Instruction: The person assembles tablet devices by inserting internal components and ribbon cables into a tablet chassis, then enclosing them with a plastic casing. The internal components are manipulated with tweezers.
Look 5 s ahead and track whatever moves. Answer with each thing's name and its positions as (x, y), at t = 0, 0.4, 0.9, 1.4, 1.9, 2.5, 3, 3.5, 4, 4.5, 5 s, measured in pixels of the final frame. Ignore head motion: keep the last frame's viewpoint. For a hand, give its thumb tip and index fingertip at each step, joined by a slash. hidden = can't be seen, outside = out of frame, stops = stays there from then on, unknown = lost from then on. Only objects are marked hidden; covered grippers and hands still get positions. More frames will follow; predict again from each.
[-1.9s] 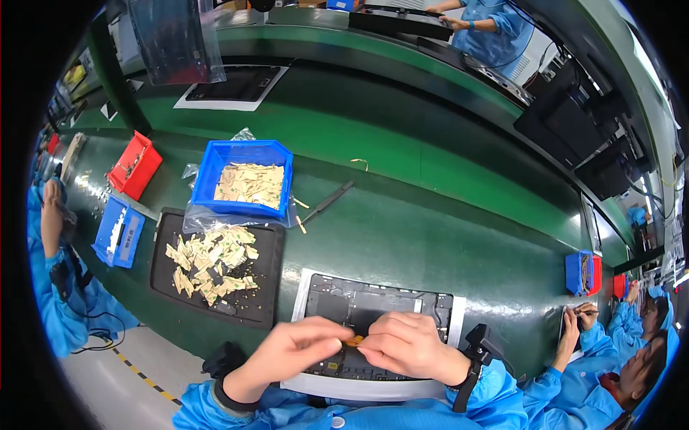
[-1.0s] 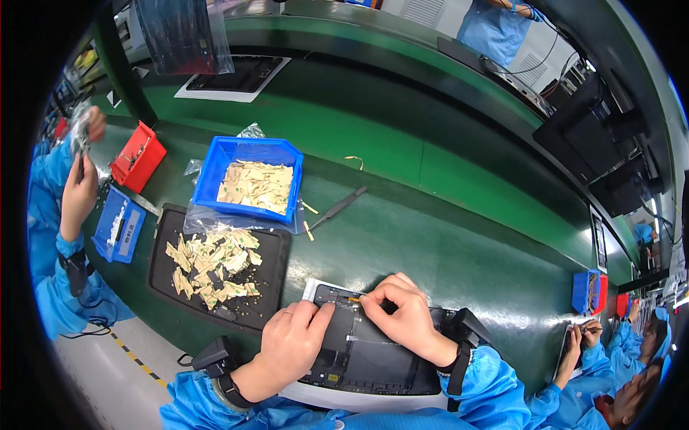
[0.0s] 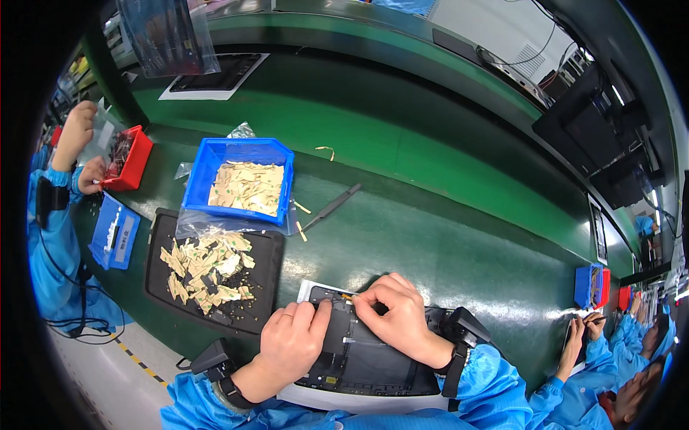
left hand: (317, 325)/(325, 302) (317, 324)/(325, 303) (318, 325)/(328, 304) (319, 325)/(330, 303) (321, 324)/(334, 300) (318, 321)/(332, 302) (315, 323)/(334, 301) (317, 327)/(328, 302) (317, 326)/(327, 300) (318, 327)/(337, 304) (320, 327)/(353, 303)
right hand: (358, 299)/(366, 303) (358, 301)/(364, 304) (356, 301)/(366, 304) (356, 301)/(365, 305) (356, 302)/(364, 306) (356, 301)/(366, 306) (355, 301)/(366, 307) (355, 304)/(365, 308) (355, 304)/(365, 308) (361, 300)/(367, 290) (370, 287)/(376, 288)

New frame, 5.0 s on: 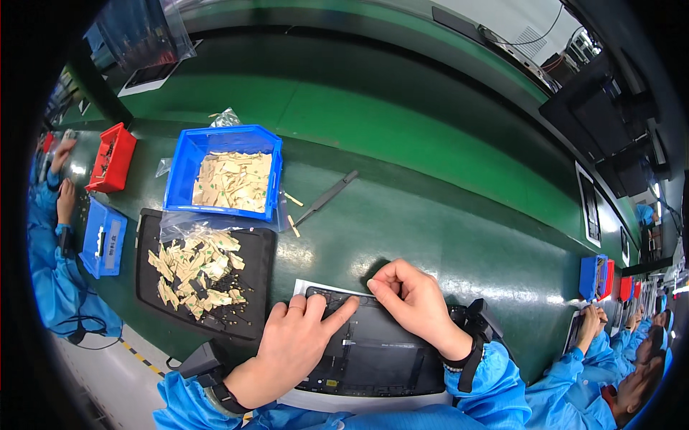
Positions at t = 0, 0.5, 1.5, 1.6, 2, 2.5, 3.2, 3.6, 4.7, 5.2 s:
black tablet chassis: (371, 344) (371, 344) (371, 344) (371, 344) (371, 344) (371, 344) (371, 344) (380, 348) (378, 90) (378, 90)
white protective sheet: (369, 348) (369, 348) (369, 348) (369, 348) (369, 348) (369, 348) (369, 348) (378, 352) (374, 103) (374, 103)
left hand: (319, 327)/(353, 301) (319, 322)/(355, 298) (323, 330)/(328, 302) (319, 333)/(324, 306) (326, 335)/(328, 316) (335, 339)/(331, 330) (292, 315)/(287, 308) (322, 326)/(300, 306) (175, 286)/(173, 278) (230, 268)/(220, 262)
right hand: (371, 284)/(378, 284) (368, 286)/(375, 283) (349, 292)/(355, 288) (350, 290)/(357, 284) (346, 293)/(356, 287) (342, 294)/(353, 290) (351, 293)/(352, 289) (378, 298)/(387, 257) (475, 183)/(479, 174) (372, 296)/(369, 291)

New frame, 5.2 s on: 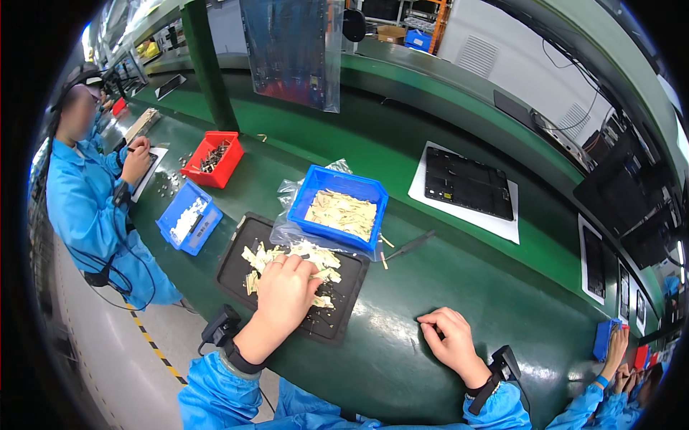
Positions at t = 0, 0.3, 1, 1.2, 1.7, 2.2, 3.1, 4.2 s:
small orange and black flex strip: hidden hidden (412, 341) (416, 339) (406, 360) (405, 345) (405, 330) (396, 325)
left hand: (317, 281)/(311, 274) (314, 279)/(310, 274) (406, 328)/(416, 308) (406, 341)/(415, 332) (401, 364)/(401, 357) (393, 349)/(398, 341) (399, 332)/(399, 326) (387, 331)/(384, 322)
right hand: (424, 326)/(423, 322) (421, 327)/(419, 323) (417, 352)/(411, 350) (413, 351)/(413, 350) (407, 354)/(414, 353) (411, 353)/(411, 343) (403, 340)/(407, 335) (401, 326)/(405, 320)

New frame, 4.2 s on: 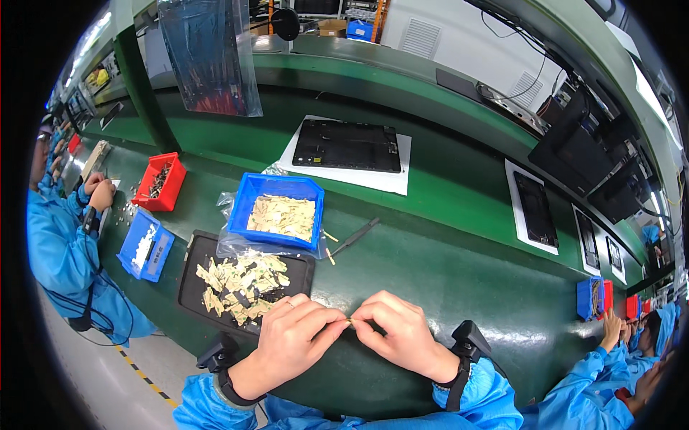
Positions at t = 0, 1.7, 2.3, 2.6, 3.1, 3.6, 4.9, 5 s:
small orange and black flex strip: (350, 320) (345, 350) (377, 368) (380, 367) (383, 365) hidden (377, 373) (374, 377)
black tablet chassis: (535, 209) (535, 209) (508, 198) (506, 197) (507, 191) (464, 290) (405, 358) (404, 360)
white protective sheet: (532, 211) (532, 211) (504, 199) (503, 198) (502, 194) (461, 258) (402, 351) (401, 352)
left hand: (343, 327)/(337, 319) (332, 356)/(338, 332) (370, 369)/(375, 348) (373, 367)/(377, 347) (376, 369)/(379, 350) (233, 341)/(199, 307) (371, 376)/(373, 366) (370, 376)/(370, 366)
right hand: (356, 320)/(358, 314) (402, 196)/(405, 195) (520, 231)/(531, 230) (515, 230)/(526, 235) (528, 216)/(535, 210) (583, 319)/(589, 303) (376, 318)/(374, 312) (361, 313)/(361, 307)

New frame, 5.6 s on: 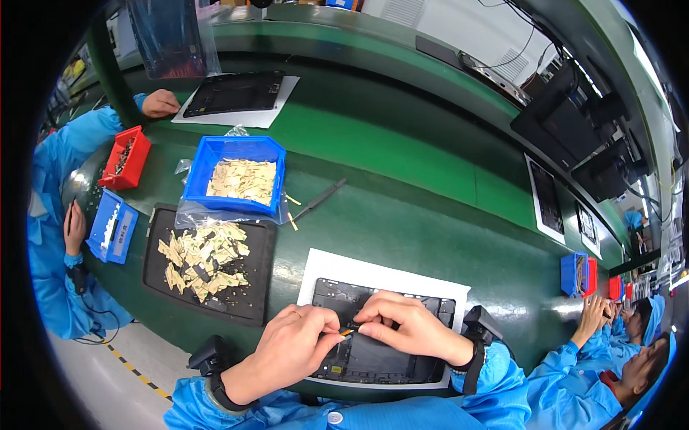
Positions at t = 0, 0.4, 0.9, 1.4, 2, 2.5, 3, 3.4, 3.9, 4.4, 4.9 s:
small orange and black flex strip: (348, 332) (356, 341) (349, 301) (350, 293) (350, 292) (349, 291) (348, 290) (347, 290) (348, 289) (350, 290) (359, 291)
left hand: (339, 340)/(328, 326) (339, 346)/(324, 294) (339, 321)/(338, 314) (330, 321)/(331, 310) (322, 326)/(334, 304) (324, 324)/(334, 304) (326, 321)/(336, 303) (326, 319)/(337, 302) (325, 320)/(342, 294) (316, 320)/(335, 295) (321, 322)/(352, 294)
right hand: (362, 330)/(358, 318) (369, 341)/(373, 336) (357, 303)/(362, 304) (359, 294)/(369, 297) (360, 294)/(369, 297) (358, 293)/(368, 296) (356, 296)/(366, 298) (355, 296)/(364, 296) (356, 296)/(362, 293) (371, 298)/(354, 296) (385, 287)/(371, 285)

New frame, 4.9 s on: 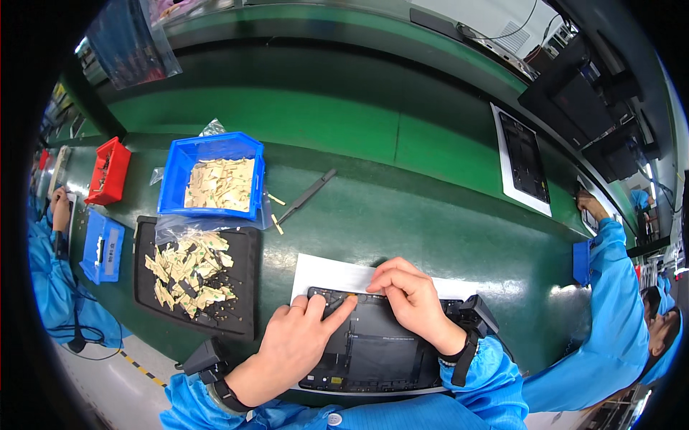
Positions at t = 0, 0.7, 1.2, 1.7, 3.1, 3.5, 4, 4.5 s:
black tablet chassis: (375, 342) (375, 342) (375, 342) (375, 342) (375, 342) (381, 337) (382, 337) (386, 358)
white protective sheet: (377, 331) (377, 331) (377, 331) (377, 331) (377, 331) (381, 334) (381, 336) (384, 350)
left hand: (319, 330)/(351, 299) (321, 328)/(347, 301) (327, 327)/(337, 295) (324, 333)/(327, 307) (290, 316)/(286, 305) (323, 326)/(300, 279) (327, 324)/(316, 278) (303, 362)/(274, 338)
right hand: (388, 289)/(371, 288) (376, 291)/(363, 286) (359, 297)/(360, 292) (349, 297)/(347, 290) (349, 284)/(354, 281) (364, 279)/(370, 265) (380, 274)/(383, 271) (530, 324)/(476, 302)

